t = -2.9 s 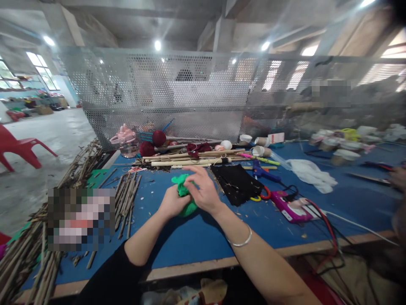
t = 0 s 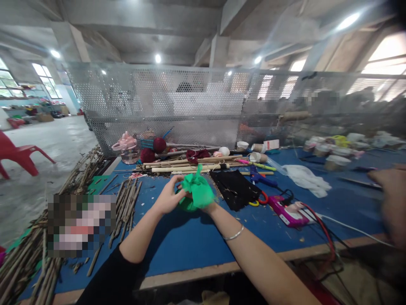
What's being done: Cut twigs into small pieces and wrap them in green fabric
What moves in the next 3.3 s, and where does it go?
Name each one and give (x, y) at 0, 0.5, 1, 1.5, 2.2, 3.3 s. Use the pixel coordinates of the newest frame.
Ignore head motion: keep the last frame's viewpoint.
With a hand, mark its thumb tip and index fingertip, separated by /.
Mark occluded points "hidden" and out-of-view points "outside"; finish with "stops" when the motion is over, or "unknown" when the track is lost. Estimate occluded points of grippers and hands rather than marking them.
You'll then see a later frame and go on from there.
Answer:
green fabric bundle: (195, 191) (191, 189) (189, 200) (179, 192) (178, 191) (193, 194)
left hand: (187, 189)/(188, 179) (196, 205)/(190, 184) (195, 204)/(199, 197) (186, 190)/(188, 189) (188, 192)/(186, 179) (175, 180)/(177, 173)
right hand: (180, 189)/(176, 183) (181, 189)/(176, 183) (185, 186)/(178, 181) (182, 201)/(177, 182) (181, 215)/(180, 174) (179, 193)/(172, 191)

